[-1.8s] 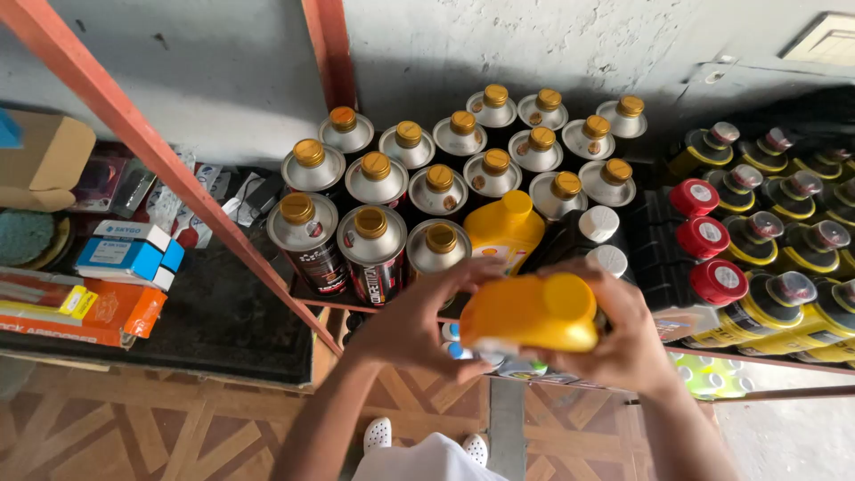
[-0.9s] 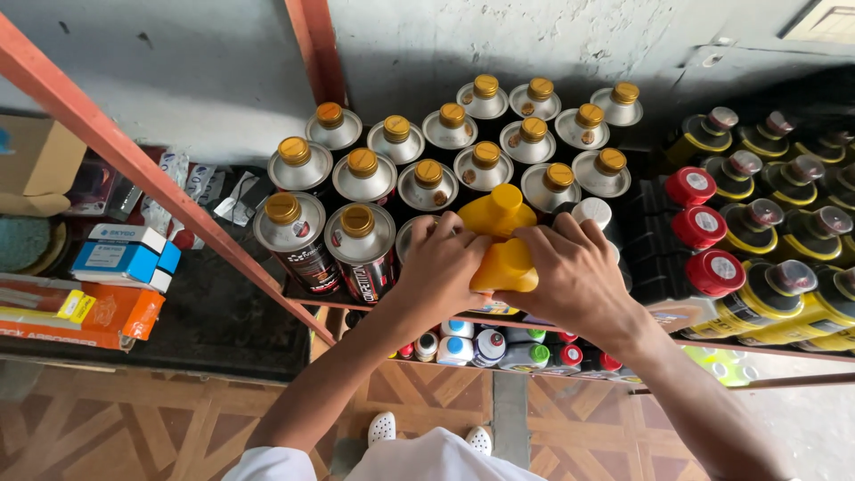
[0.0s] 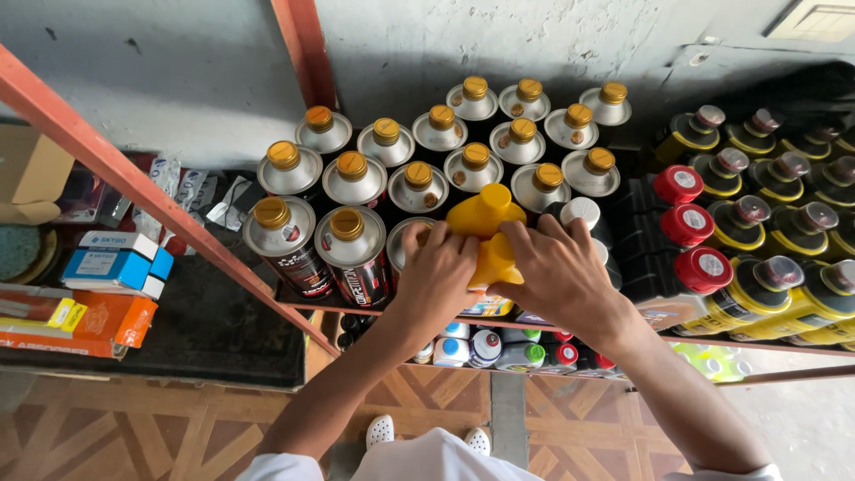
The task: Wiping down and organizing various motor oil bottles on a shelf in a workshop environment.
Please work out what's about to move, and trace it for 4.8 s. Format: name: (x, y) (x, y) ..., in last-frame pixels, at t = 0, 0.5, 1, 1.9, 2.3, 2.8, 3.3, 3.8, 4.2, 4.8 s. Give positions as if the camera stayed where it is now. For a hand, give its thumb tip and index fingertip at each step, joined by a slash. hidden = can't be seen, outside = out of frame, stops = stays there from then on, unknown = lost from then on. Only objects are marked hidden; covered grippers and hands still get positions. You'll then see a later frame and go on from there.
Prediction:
yellow Shell oil bottle: (494, 266) (495, 265) (502, 270) (503, 282) (505, 270) (490, 268) stops
yellow Shell oil bottle: (485, 214) (485, 214) (480, 211) (489, 206) (537, 137) (653, 328) (497, 374) (460, 355) (490, 367) (493, 375)
small dark rag: hidden hidden hidden hidden (642, 111) (591, 226) (550, 317) (483, 406) (506, 384) (483, 373)
left hand: (472, 290)/(469, 250) (471, 292)/(478, 238) (500, 290)/(488, 241) (506, 301)/(488, 256) (504, 289)/(485, 246) (451, 297)/(472, 278) (472, 407)/(480, 361) (448, 380)/(448, 350) (477, 396)/(475, 363) (473, 392)/(478, 368)
right hand: (501, 290)/(509, 229) (498, 291)/(511, 231) (480, 226)/(484, 197) (500, 230)/(496, 174) (573, 150)/(588, 64) (713, 402)/(737, 271) (511, 356)/(504, 269) (481, 430)/(483, 382) (517, 409)/(511, 395) (489, 405)/(486, 375)

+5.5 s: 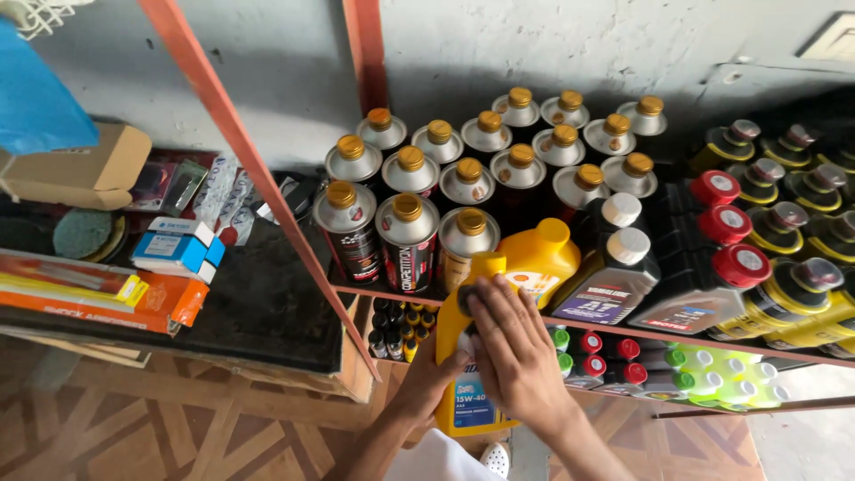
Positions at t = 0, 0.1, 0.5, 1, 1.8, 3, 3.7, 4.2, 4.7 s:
yellow Shell oil bottle: (473, 347) (473, 348) (488, 341) (472, 336) (452, 332) (458, 345) (465, 352) (448, 329) (494, 324)
small dark rag: (469, 299) (475, 288) (484, 329) (492, 371) (445, 359) (467, 304) (489, 281) hidden hidden
left hand: (466, 358)/(470, 328) (465, 360)/(469, 330) (397, 340)/(463, 321) (452, 356)/(469, 329) (432, 355)/(439, 327) (443, 360)/(446, 330) (443, 369)/(456, 339) (417, 347)/(431, 315) (465, 346)/(466, 278)
right hand: (472, 339)/(471, 295) (483, 331)/(479, 279) (426, 429)/(421, 368) (479, 438)/(496, 374) (440, 444)/(446, 364) (444, 394)/(461, 314) (486, 365)/(484, 276) (458, 430)/(506, 355) (476, 408)/(522, 349)

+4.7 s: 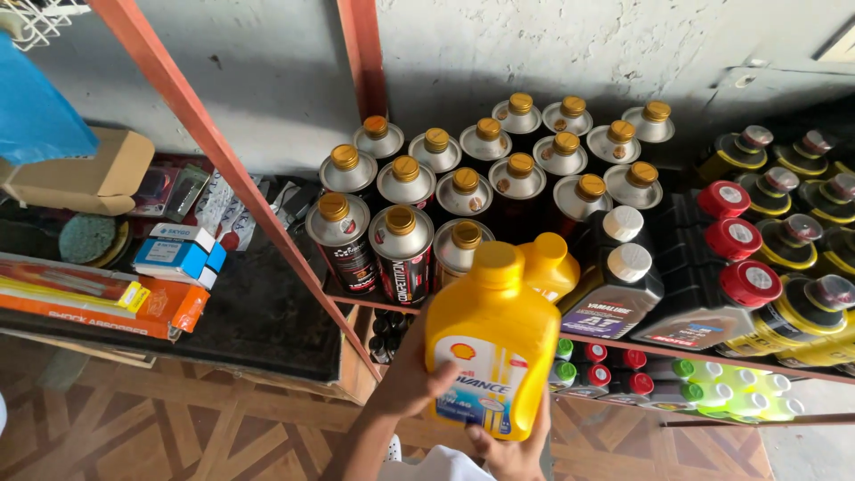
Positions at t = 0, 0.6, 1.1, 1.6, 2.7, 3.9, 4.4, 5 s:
yellow Shell oil bottle: (490, 343) (460, 340) (465, 382) (453, 359) (444, 343) (442, 351) (443, 351) (483, 383)
small dark rag: hidden (499, 395) (486, 326) (433, 381) (450, 406) (480, 392) hidden hidden
left hand: (459, 369)/(461, 297) (474, 401)/(469, 330) (460, 439)/(476, 357) (444, 406)/(454, 357) (420, 383)/(443, 373) (414, 389)/(447, 347) (416, 386)/(452, 360) (461, 426)/(482, 346)
right hand: (471, 431)/(520, 369) (508, 395)/(505, 361) (476, 470)/(490, 337) outside/(440, 387) (449, 466)/(436, 427) (471, 450)/(483, 355) (459, 454)/(479, 365) (495, 466)/(485, 385)

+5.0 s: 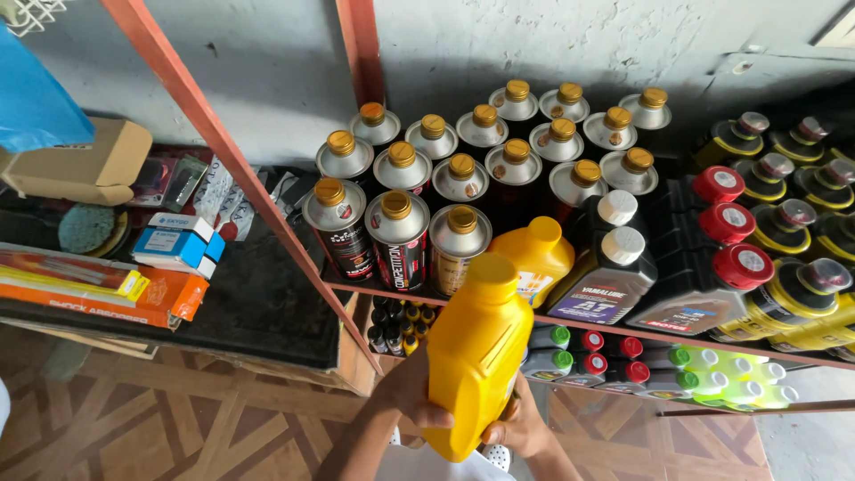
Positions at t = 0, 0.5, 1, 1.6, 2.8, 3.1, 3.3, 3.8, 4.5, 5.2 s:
yellow Shell oil bottle: (477, 357) (446, 316) (459, 318) (448, 306) (449, 327) (460, 343) (446, 337) (500, 328) (479, 333) (465, 339)
small dark rag: hidden hidden hidden hidden (508, 379) hidden hidden hidden hidden (495, 283)
left hand: (454, 395)/(475, 320) (452, 347)/(438, 298) (471, 351)/(461, 308) (442, 318)/(443, 298) (435, 332)/(435, 313) (458, 348)/(457, 320) (423, 343)/(422, 316) (481, 335)/(476, 271) (478, 394)/(484, 308) (426, 409)/(449, 372)
right hand: (488, 436)/(480, 361) (453, 391)/(512, 321) (462, 362)/(498, 281) (478, 392)/(502, 301) (473, 425)/(514, 338) (463, 387)/(483, 312) (473, 413)/(508, 346) (490, 400)/(517, 349) (522, 403)/(521, 291) (477, 411)/(484, 309)

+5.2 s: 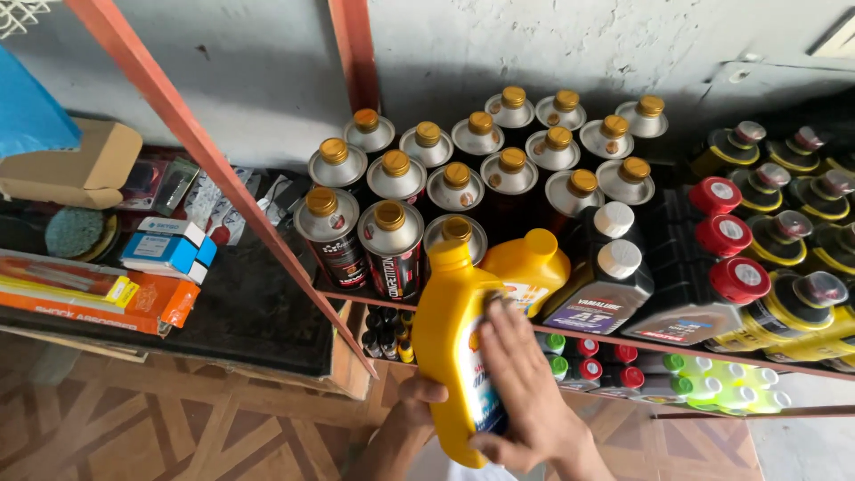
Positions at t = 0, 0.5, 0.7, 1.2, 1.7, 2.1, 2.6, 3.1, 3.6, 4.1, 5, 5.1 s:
yellow Shell oil bottle: (461, 351) (463, 341) (506, 336) (519, 341) (498, 348) (539, 327) (490, 274) (502, 163) (566, 95) (573, 141) (571, 171) (565, 173)
small dark rag: (492, 302) (528, 368) (558, 388) (592, 359) (574, 433) (562, 387) (549, 334) (590, 221) (667, 7) (665, 94) (645, 117) (638, 126)
left hand: (421, 424)/(444, 386) (441, 478)/(458, 403) (489, 416)/(493, 324) (520, 384)/(518, 330) (504, 387)/(493, 337) (565, 370)/(541, 321) (504, 318)/(484, 258) (481, 220)/(481, 147) (545, 145)/(553, 71) (551, 181)/(558, 119) (547, 214)/(550, 164) (540, 214)/(546, 159)
right hand: (473, 436)/(481, 329) (457, 444)/(540, 336) (491, 401)/(578, 355) (536, 437)/(592, 284) (547, 434)/(587, 371) (595, 386)/(577, 340) (562, 341)/(552, 290) (765, 209)/(754, 185) (645, 10)/outside (621, 123)/(598, 75) (608, 145)/(608, 112) (602, 149)/(600, 123)

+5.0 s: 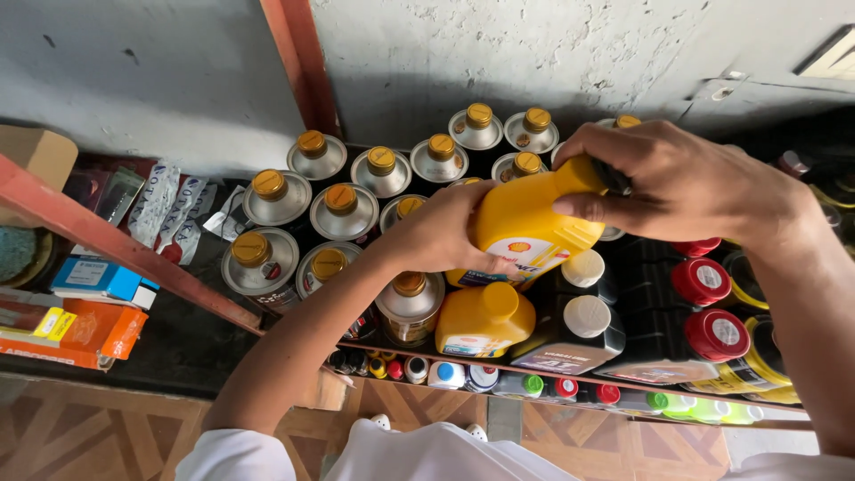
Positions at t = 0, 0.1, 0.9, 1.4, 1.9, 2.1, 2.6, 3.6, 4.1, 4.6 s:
yellow Shell oil bottle: (532, 224) (524, 228) (482, 250) (484, 256) (483, 251) (483, 254) stops
small dark rag: (613, 178) (605, 189) hidden hidden hidden (536, 186) (525, 171) hidden hidden (654, 130)
gold oil can with silver top and gold cap: (472, 200) (472, 200) (472, 200) (472, 200) (472, 200) (472, 200) (472, 200) (475, 202) (494, 158) (533, 109)
left hand: (503, 277)/(508, 214) (496, 275)/(504, 208) (481, 272)/(481, 235) (472, 273)/(475, 234) (470, 273)/(472, 229) (467, 274)/(476, 226) (460, 190)/(469, 147) (438, 193)/(455, 156) (449, 207)/(466, 117) (537, 214)/(462, 51)
right hand: (570, 208)/(570, 168) (562, 214)/(561, 182) (497, 259)/(511, 236) (489, 251)/(504, 244) (485, 246)/(494, 245) (516, 206)/(507, 192) (522, 196)/(499, 146) (480, 235)/(492, 192) (516, 190)/(496, 117) (520, 240)/(565, 37)

